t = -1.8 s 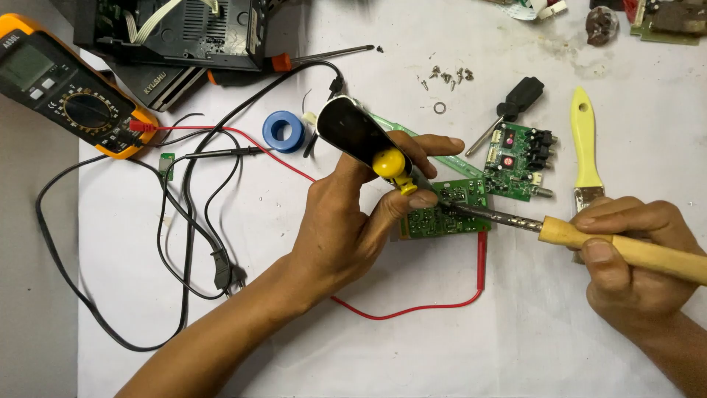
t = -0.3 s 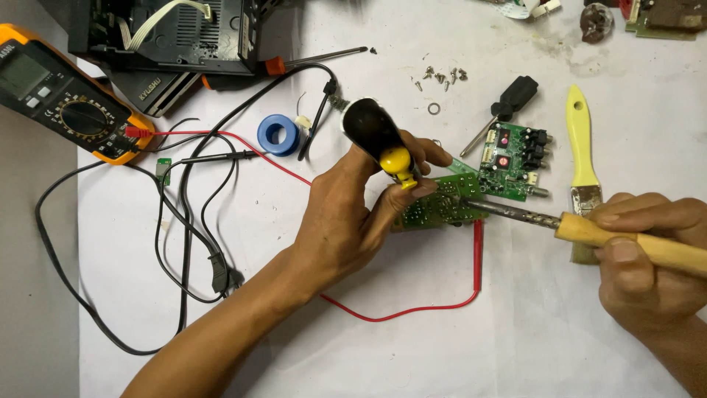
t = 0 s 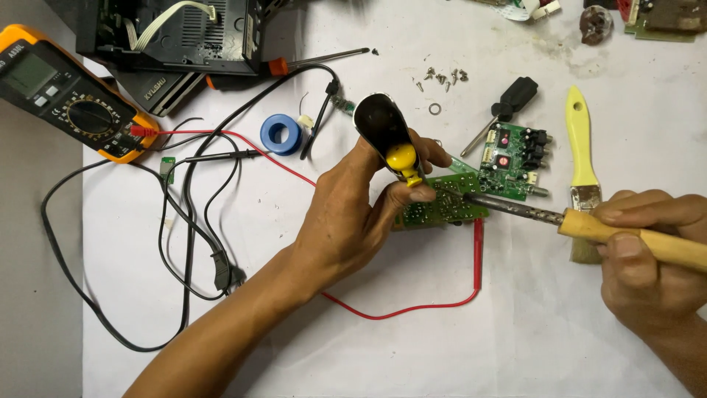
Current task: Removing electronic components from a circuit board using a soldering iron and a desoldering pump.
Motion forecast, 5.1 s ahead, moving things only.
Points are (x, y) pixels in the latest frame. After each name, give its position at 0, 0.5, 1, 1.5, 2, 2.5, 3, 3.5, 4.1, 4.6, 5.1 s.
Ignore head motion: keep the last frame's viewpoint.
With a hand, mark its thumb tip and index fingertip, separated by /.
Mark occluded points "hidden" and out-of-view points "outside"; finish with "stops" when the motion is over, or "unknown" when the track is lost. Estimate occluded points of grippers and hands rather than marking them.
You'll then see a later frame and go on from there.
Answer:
black and yellow desoldering pump: (400, 157) (360, 135) (358, 137) (369, 140) (362, 136) (375, 145) (380, 147) (264, 105) (250, 126) (333, 117) (391, 160)
soldering iron with wooden handle: (585, 227) (572, 228) (567, 232) (564, 239) (562, 240) (564, 240) (565, 240) (588, 225) (571, 235) stops
left hand: (430, 184)/(422, 151) (395, 169)/(385, 138) (389, 166)/(389, 134) (399, 168)/(399, 136) (395, 166)/(392, 126) (405, 177)/(402, 135) (408, 174)/(408, 145) (305, 136)/(311, 104) (275, 145)/(279, 103) (342, 151)/(346, 134) (396, 213)/(384, 178)
right hand: (626, 231)/(619, 224) (601, 229)/(608, 221) (591, 229)/(594, 222) (583, 245)/(589, 229) (580, 248)/(588, 232) (584, 245)/(588, 231) (586, 246)/(591, 232) (641, 236)/(631, 230) (598, 240)/(597, 228) (601, 238)/(597, 231) (603, 237)/(605, 228)

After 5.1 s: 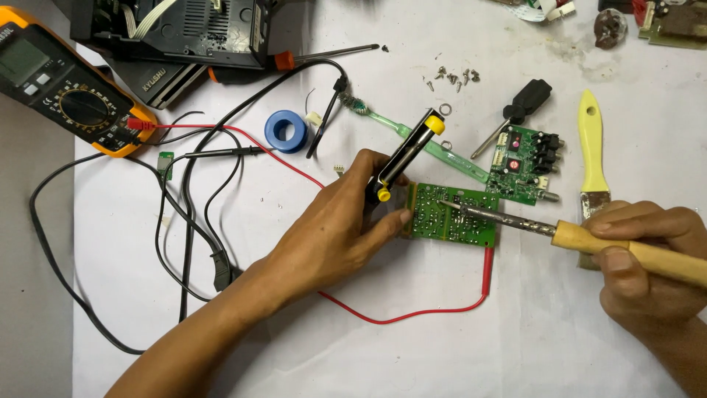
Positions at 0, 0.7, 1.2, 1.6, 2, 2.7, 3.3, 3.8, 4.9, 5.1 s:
black and yellow desoldering pump: (402, 160) (406, 162) (326, 130) (237, 161) (257, 129) (332, 154) (406, 188) (412, 184) (333, 123) (417, 178)
soldering iron with wooden handle: (579, 238) (580, 238) (578, 238) (577, 236) (576, 236) (577, 238) (578, 238) (579, 238) (587, 228) (596, 221)
left hand: (406, 216)/(394, 179) (415, 238)/(397, 185) (344, 158)/(348, 127) (184, 147)/(266, 215) (200, 167)/(304, 161) (373, 189)/(376, 161) (435, 215)/(431, 173) (438, 211)/(424, 191) (381, 184)/(350, 165) (428, 260)/(406, 176)
right hand: (612, 242)/(614, 233) (613, 243)/(616, 231) (606, 241)/(608, 230) (607, 239)/(607, 228) (607, 240)/(608, 228) (608, 241)/(610, 230) (608, 244)/(612, 231) (610, 241)/(609, 230) (624, 235)/(613, 221) (639, 221)/(629, 215)

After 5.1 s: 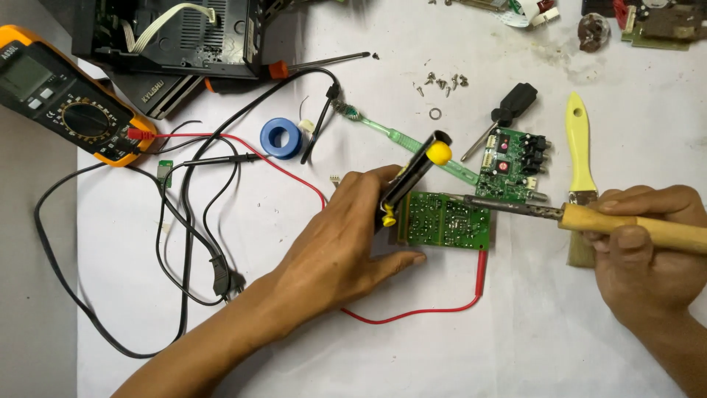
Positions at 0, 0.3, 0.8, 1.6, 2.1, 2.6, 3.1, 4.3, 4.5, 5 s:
black and yellow desoldering pump: (407, 180) (404, 185) (400, 190) (428, 160) (266, 140) (273, 168) (297, 174) (156, 199) (175, 155) (216, 177)
soldering iron with wooden handle: (583, 219) (582, 218) (575, 224) (582, 218) (578, 223) (573, 233) stops
green circuit board with orange edge and ribbon cable: (445, 220) (442, 219) (438, 220) (425, 228) stops
left hand: (419, 260)/(396, 179) (411, 253)/(393, 193) (404, 248)/(392, 190) (362, 199)/(417, 170) (301, 166)/(307, 164) (293, 187)/(307, 173) (324, 192)/(334, 168) (141, 220)/(200, 235) (162, 170)/(221, 206) (104, 236)/(271, 210)
right hand: (623, 218)/(616, 213) (616, 220)/(613, 211) (613, 226)/(609, 217) (624, 223)/(621, 213) (615, 227)/(619, 218) (609, 231)/(610, 226) (607, 236)/(609, 230) stops

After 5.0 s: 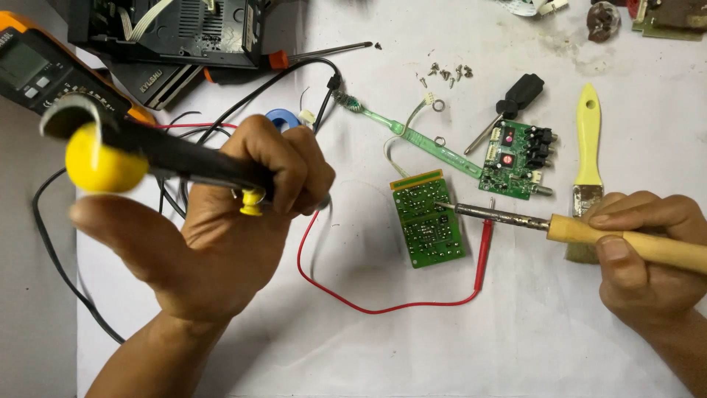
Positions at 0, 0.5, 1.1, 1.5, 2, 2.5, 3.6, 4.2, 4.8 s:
black and yellow desoldering pump: (210, 166) (156, 180) (161, 123) (273, 157) (196, 186) (186, 166) (332, 190) (393, 210) (393, 196)
left hand: (84, 226)/(269, 203) (95, 229)/(224, 227) (137, 142)/(214, 182) (321, 194)/(301, 161) (36, 233)/(235, 230) (198, 196)/(234, 197) (383, 215)/(356, 178) (421, 216)/(432, 212) (439, 214)/(444, 196)
right hand: (609, 233)/(612, 224) (607, 231)/(604, 225) (609, 233)/(612, 222) (606, 230)/(607, 224) (608, 231)/(609, 223) (606, 229)/(609, 222) (612, 237)/(615, 228) (608, 237)/(608, 228) (605, 239)/(595, 233)

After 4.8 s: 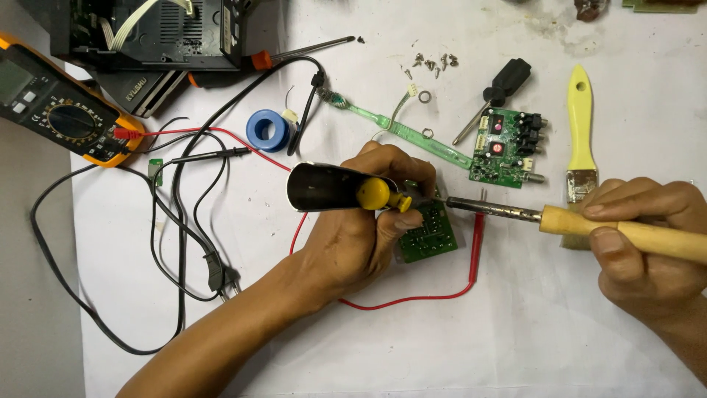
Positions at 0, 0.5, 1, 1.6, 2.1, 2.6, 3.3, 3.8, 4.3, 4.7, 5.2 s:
black and yellow desoldering pump: (370, 191) (380, 192) (297, 240) (179, 129) (73, 170) (108, 129) (110, 132) (125, 134) (194, 122) (236, 112) (318, 174)
soldering iron with wooden handle: (569, 222) (573, 222) (589, 208) (578, 211) (576, 214) (567, 224) (558, 227) stops
left hand: (412, 206)/(425, 188) (420, 204)/(430, 193) (377, 240)/(365, 210) (195, 151)/(237, 107) outside/(146, 217) (24, 135)/(237, 97) (87, 123)/(145, 151) (86, 111)/(132, 115) (244, 134)/(214, 65) (235, 118)/(256, 59) (350, 207)/(347, 156)
right hand: (600, 224)/(591, 219) (608, 224)/(610, 211) (641, 210)/(630, 203) (627, 215)/(613, 207) (628, 218)/(621, 210) (614, 226)/(607, 217) (599, 233)/(599, 222) (594, 237)/(594, 227) (594, 232)/(593, 222) stops

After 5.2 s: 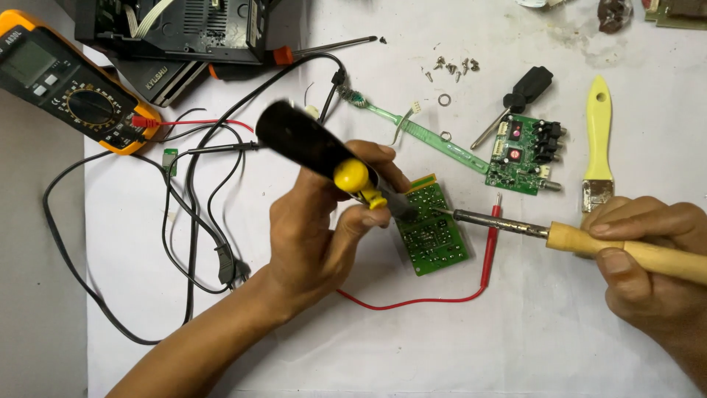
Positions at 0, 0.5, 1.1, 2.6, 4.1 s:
black and yellow desoldering pump: (348, 171) (402, 219) (399, 221) (376, 202) (210, 123)
soldering iron with wooden handle: (573, 240) (575, 240) (574, 241) (573, 241) (614, 205)
left hand: (379, 205)/(376, 154) (428, 243)/(428, 199) (427, 242)/(427, 203) (401, 227)/(403, 183) (210, 150)/(234, 107)
right hand: (609, 244)/(613, 232) (609, 246)/(611, 231) (605, 246)/(608, 235) (607, 247)/(611, 233) (679, 220)/(667, 209)

